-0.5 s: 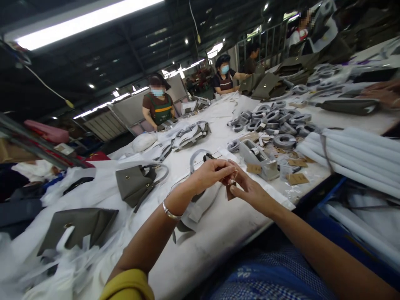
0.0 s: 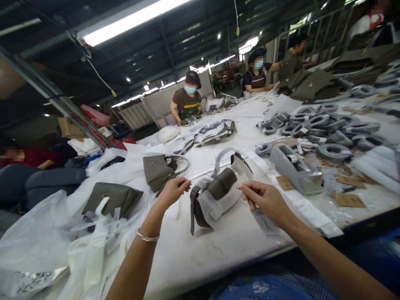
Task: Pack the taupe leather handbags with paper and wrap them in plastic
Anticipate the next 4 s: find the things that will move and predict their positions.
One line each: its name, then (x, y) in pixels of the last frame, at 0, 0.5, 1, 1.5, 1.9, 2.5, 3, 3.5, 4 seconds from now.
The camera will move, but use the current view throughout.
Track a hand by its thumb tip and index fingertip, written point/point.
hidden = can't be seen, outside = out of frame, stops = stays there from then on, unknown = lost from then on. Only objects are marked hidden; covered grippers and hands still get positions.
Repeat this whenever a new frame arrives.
taupe handbag wrapped in white padding: (216, 195) (225, 190) (224, 189) (222, 189) (223, 189) (225, 189) (224, 186) (207, 196) (201, 196)
left hand: (195, 182)/(193, 188) (202, 194)/(205, 193) (204, 193)/(206, 187) (176, 187)/(179, 181) (186, 188)/(185, 175) (188, 193)/(178, 177) (177, 204)/(169, 197) (210, 230)/(211, 218) unknown
right hand: (240, 187)/(238, 190) (207, 188)/(208, 194) (205, 188)/(205, 190) (214, 207)/(212, 197) (200, 189)/(198, 183) (194, 191)/(194, 167) (197, 205)/(191, 194) (223, 213)/(214, 209) (232, 218)/(225, 217)

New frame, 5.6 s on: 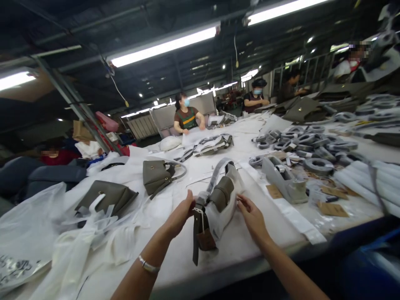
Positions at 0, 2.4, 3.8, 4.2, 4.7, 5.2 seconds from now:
taupe handbag wrapped in white padding: (216, 204) (205, 138) stops
taupe leather handbag with gold clasp: (157, 176) hidden (227, 234) (229, 198) (225, 228) (215, 219)
right hand: (239, 200)/(238, 194) (229, 206)/(227, 204) (243, 268)/(237, 261) (222, 227)/(216, 214) (242, 269)/(228, 258) (242, 230)/(222, 216)

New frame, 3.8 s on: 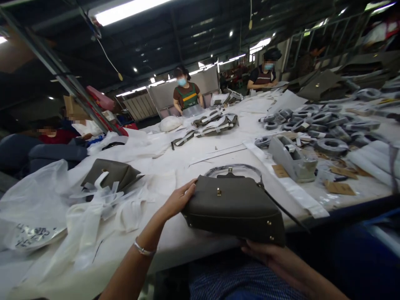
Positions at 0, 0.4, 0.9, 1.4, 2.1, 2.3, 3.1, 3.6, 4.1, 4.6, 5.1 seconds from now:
taupe leather handbag with gold clasp: (233, 208) (235, 177) (228, 204) (217, 195) (210, 199) (202, 195) (208, 197) (214, 193) (216, 193) (218, 194) (215, 189)
translucent tissue paper sheet: hidden hidden hidden hidden hidden hidden (215, 164) (219, 185) stops
left hand: (194, 181)/(196, 176) (210, 189)/(210, 175) (208, 217)/(206, 195) (213, 213)/(219, 197) (227, 224)/(225, 201) (226, 225)/(223, 201) (227, 223)/(223, 200) (228, 226)/(224, 207) (226, 229)/(225, 214) (219, 197)/(218, 183) (220, 199)/(217, 188)
right hand: (248, 237)/(241, 231) (229, 202)/(222, 190) (249, 238)/(235, 229) (247, 205)/(228, 193) (192, 177)/(188, 175) (175, 174)/(168, 163) (223, 170)/(213, 168) (220, 207)/(209, 198) (223, 216)/(211, 200) (222, 198)/(214, 194) (229, 198)/(221, 195)

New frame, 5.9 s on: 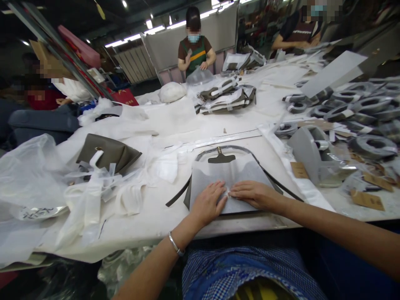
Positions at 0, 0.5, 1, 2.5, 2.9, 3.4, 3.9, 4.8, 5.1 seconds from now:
taupe leather handbag with gold clasp: (228, 185) (228, 187) (225, 176) (226, 182) (231, 187) (231, 190) (228, 191) (222, 189) (224, 190)
translucent tissue paper sheet: (228, 183) (228, 188) (226, 177) (229, 186) (236, 192) (234, 193) (230, 196) (219, 194) (219, 195)
left hand: (227, 199)/(228, 190) (226, 209)/(226, 186) (213, 185)/(216, 178) (220, 179)/(225, 176) (228, 206)/(230, 185) (229, 208)/(230, 187) (226, 210)/(230, 198) (225, 214)/(236, 205) (225, 213)/(237, 205)
right hand: (239, 198)/(229, 196) (240, 197)/(227, 185) (236, 191)/(228, 175) (231, 177)/(237, 176) (229, 162)/(232, 163) (227, 166)/(219, 164) (236, 194)/(224, 192) (226, 196)/(228, 194) (266, 198)/(257, 189)

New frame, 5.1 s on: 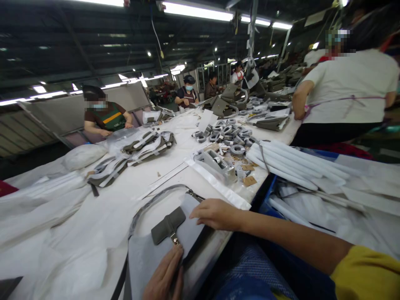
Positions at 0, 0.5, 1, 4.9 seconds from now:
translucent tissue paper sheet: (164, 252) (166, 250) (168, 249) (171, 247)
white foam strip: hidden hidden (340, 179) (271, 189)
right hand: (197, 225)/(190, 220) (282, 178)/(282, 171) (375, 191)/(373, 191) (287, 211)/(275, 186)

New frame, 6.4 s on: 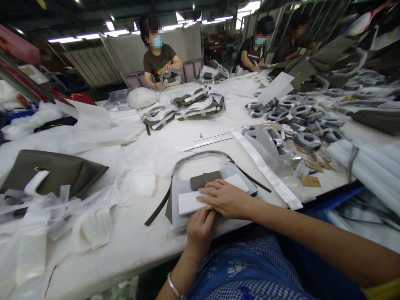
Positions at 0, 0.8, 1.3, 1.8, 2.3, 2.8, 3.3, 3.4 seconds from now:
white foam strip: (211, 194) (213, 195) (211, 197) (211, 196) (211, 196) (209, 196) (205, 194) (203, 192)
left hand: (214, 212)/(214, 211) (222, 215)/(216, 187) (211, 208)/(223, 195) (212, 209)/(222, 194) (213, 210)/(222, 194) (217, 214)/(218, 194) (208, 208)/(215, 192) (206, 207)/(213, 191)
right hand: (208, 207)/(198, 198) (211, 212)/(204, 207) (270, 194)/(260, 190) (282, 186)/(281, 180) (252, 203)/(256, 210) (264, 204)/(254, 197) (295, 183)/(294, 174) (296, 179)/(294, 174)

